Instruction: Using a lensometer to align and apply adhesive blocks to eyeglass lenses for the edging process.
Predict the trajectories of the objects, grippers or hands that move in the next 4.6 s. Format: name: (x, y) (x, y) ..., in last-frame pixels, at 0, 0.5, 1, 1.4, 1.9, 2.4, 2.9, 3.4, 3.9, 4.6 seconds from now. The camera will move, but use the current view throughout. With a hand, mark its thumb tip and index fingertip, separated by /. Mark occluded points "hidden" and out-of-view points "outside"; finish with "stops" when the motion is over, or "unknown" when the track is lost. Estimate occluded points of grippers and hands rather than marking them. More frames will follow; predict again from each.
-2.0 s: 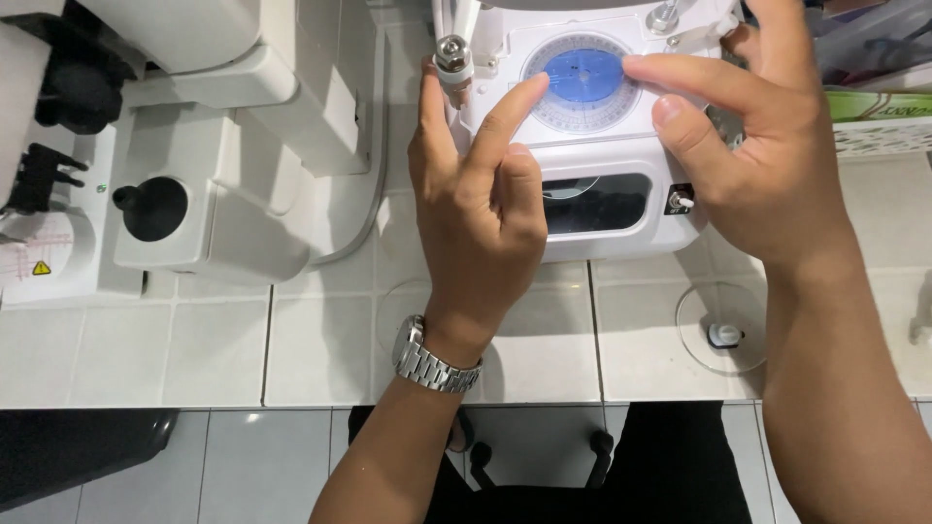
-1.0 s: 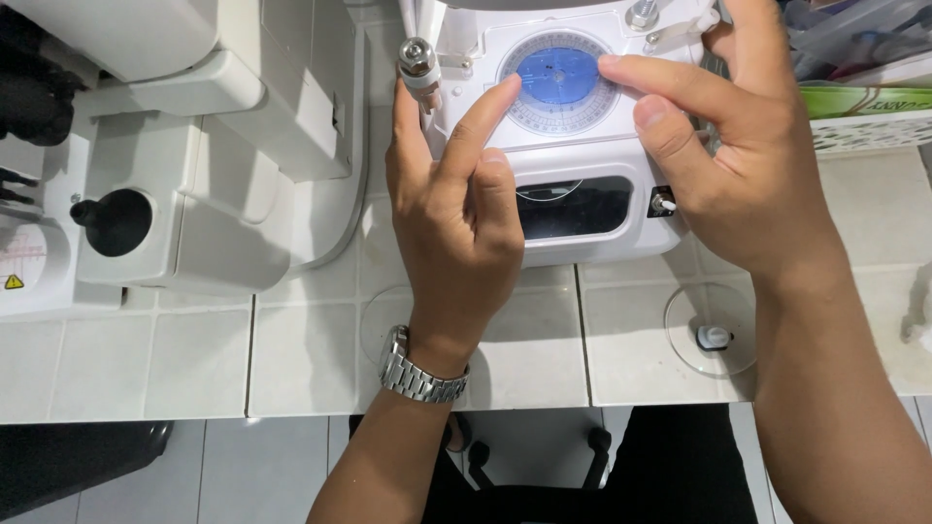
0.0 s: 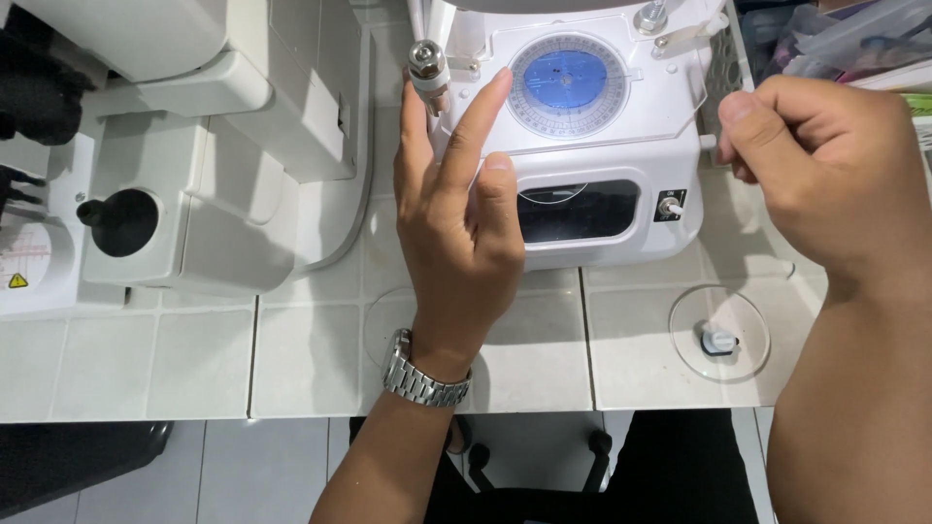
right hand: (728, 100)/(738, 163) (704, 155)/(705, 135) (720, 124)/(708, 153) (711, 129)/(707, 151) (713, 125)/(716, 173) (713, 132)/(716, 170) (704, 148)/(707, 147) (709, 144)/(706, 147) (703, 148)/(705, 138) (718, 144)/(710, 120)

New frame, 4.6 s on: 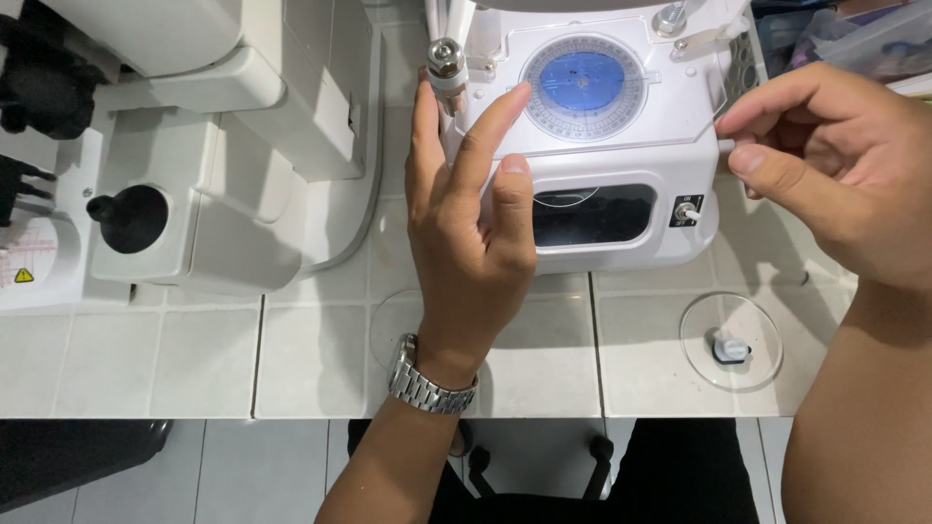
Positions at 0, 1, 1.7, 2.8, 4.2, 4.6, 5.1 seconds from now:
blue oval lens template: (582, 82) (565, 304) (552, 337) (560, 352) stops
clear round lens: (414, 333) (400, 356) (441, 381) (590, 93) stops
left hand: (504, 168)/(522, 100) (452, 382)/(368, 307) (497, 398)/(416, 326) (510, 168)/(523, 102) (507, 172)/(511, 97) stops
right hand: (733, 151)/(726, 127) (576, 298)/(545, 298) (564, 357)/(551, 328) (702, 57)/(707, 39) (703, 101)/(670, 79) stops

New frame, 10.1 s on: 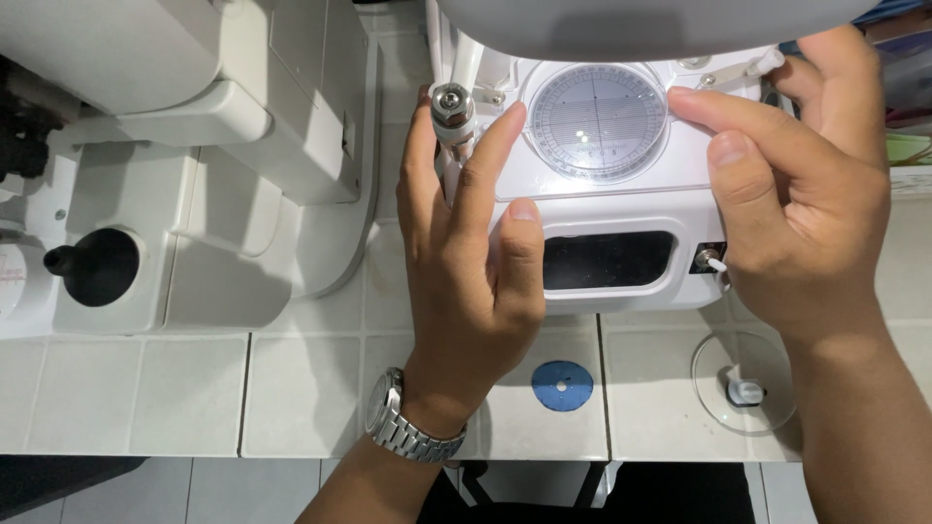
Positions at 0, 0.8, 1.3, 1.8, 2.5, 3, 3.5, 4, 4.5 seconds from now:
clear round lens: (596, 121) (596, 117) (477, 200) stops
left hand: (512, 210)/(515, 120) (514, 207)/(513, 116) (288, 452)/(306, 417) outside outside outside outside outside outside

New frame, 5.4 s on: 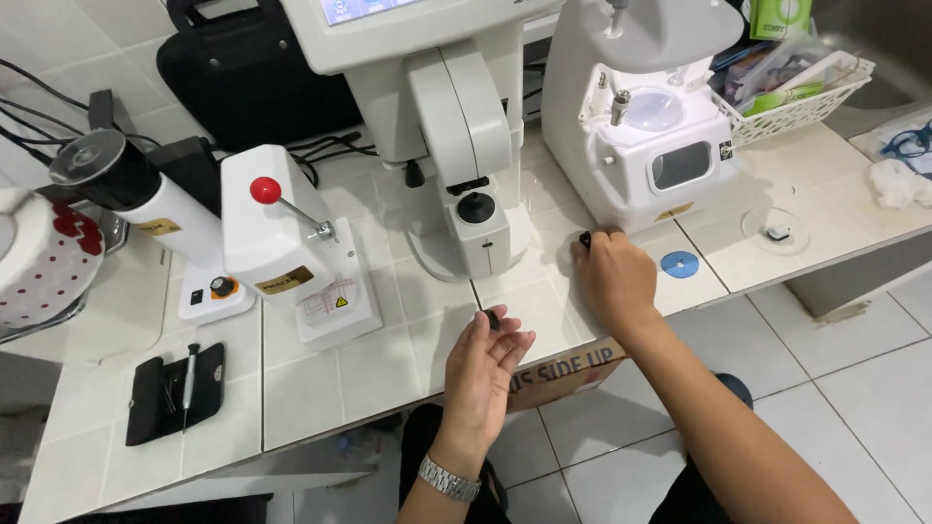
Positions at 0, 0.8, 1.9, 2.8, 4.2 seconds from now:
small black lens block: (585, 239) (526, 350) (513, 382) (582, 312) (678, 237)
red adhesive pad: (491, 319) (512, 344) (499, 379) (569, 306) (644, 246)
left hand: (480, 318)/(504, 314) (509, 346)/(512, 328) (518, 380)/(507, 356) (585, 317)/(571, 293) (671, 247)/(640, 238)
right hand: (580, 246)/(599, 259) (533, 361)/(532, 334) (528, 389)/(524, 391) (586, 319)/(590, 319) (652, 256)/(637, 250)

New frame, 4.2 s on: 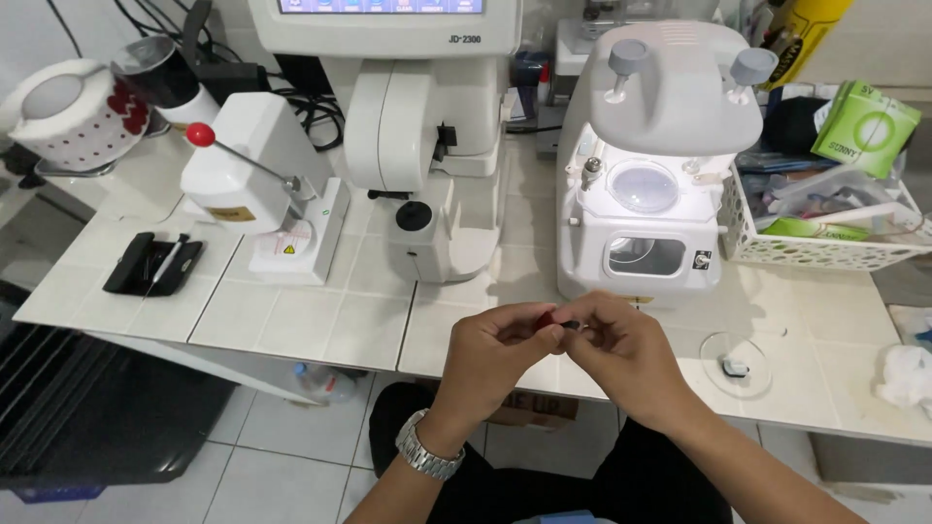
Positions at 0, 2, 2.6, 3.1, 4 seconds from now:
small black lens block: (569, 325) (612, 310) (747, 334) (724, 336) (746, 368)
red adhesive pad: (546, 319) (616, 315) (748, 333) (725, 336) (749, 371)
left hand: (563, 332)/(553, 309) (604, 318)/(602, 308) (754, 338)/(761, 326) (723, 338)/(739, 328) (729, 361)/(770, 365)
right hand: (558, 332)/(551, 320) outside (824, 346)/(811, 325) (799, 369)/(775, 350) (780, 389)/(772, 366)

